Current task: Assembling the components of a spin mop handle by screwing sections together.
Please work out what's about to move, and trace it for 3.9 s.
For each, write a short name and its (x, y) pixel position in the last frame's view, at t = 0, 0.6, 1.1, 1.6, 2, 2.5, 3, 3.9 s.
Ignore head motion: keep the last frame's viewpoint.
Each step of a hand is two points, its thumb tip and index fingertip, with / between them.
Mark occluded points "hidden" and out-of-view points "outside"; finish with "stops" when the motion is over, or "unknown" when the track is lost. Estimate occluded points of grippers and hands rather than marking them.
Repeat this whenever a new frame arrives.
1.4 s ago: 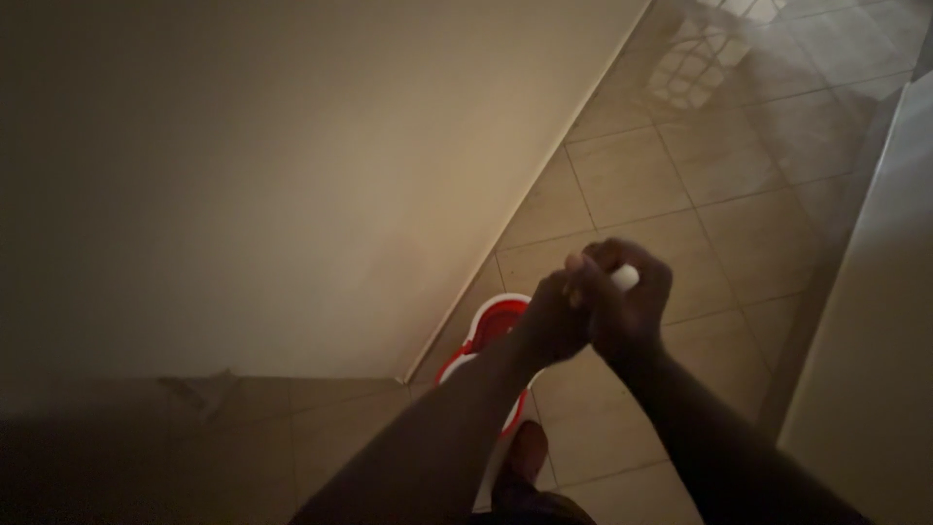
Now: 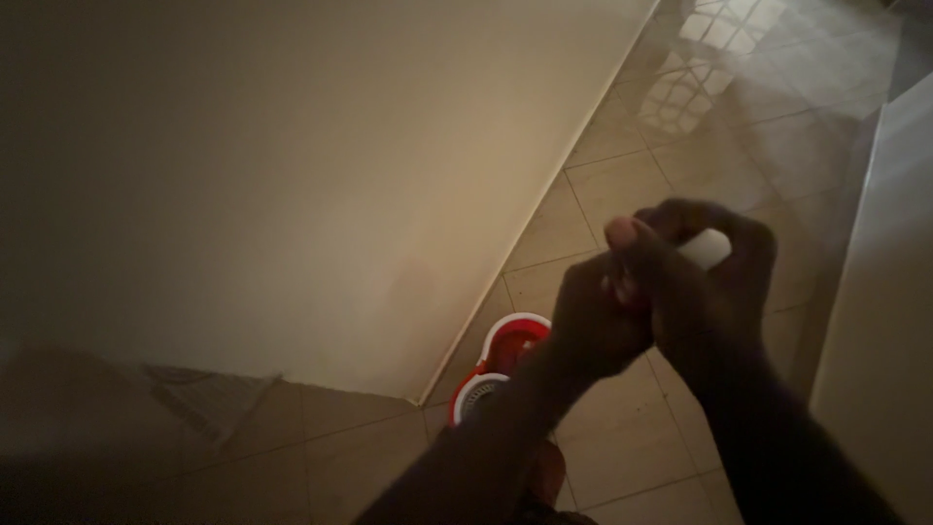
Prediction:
red and steel spin mop: (598, 321) (580, 342) (543, 370) (544, 375) (603, 361) (610, 405) (576, 372) (567, 399)
left hand: (673, 290)/(665, 264) (632, 308)/(634, 285) (563, 334)/(585, 338) (565, 347)/(575, 335) (670, 389)/(646, 375) outside/(698, 411) (536, 407)/(540, 361) (572, 412)/(563, 381)
right hand: (617, 226)/(634, 270) (589, 270)/(596, 298) (542, 326)/(555, 345) (531, 361)/(547, 324) (595, 398)/(643, 328) (594, 396)/(609, 365) (667, 299)/(681, 297) (610, 331)/(636, 274)

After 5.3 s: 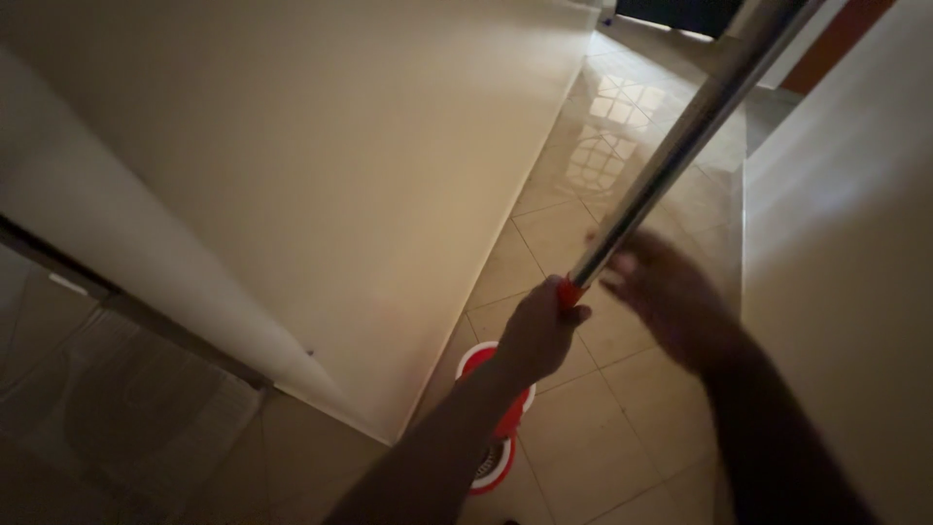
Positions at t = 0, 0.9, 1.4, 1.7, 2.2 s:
red and steel spin mop: (583, 277) (560, 268) (557, 258) (553, 260) (544, 261)
left hand: (587, 308)/(569, 292) (567, 293)/(557, 286) (565, 278)/(557, 278) (568, 276)/(558, 281) (558, 279)/(543, 281)
right hand: (627, 258)/(613, 224) (555, 313)/(556, 298) (557, 318)/(556, 297) (551, 321)/(558, 315) (538, 350)/(540, 331)

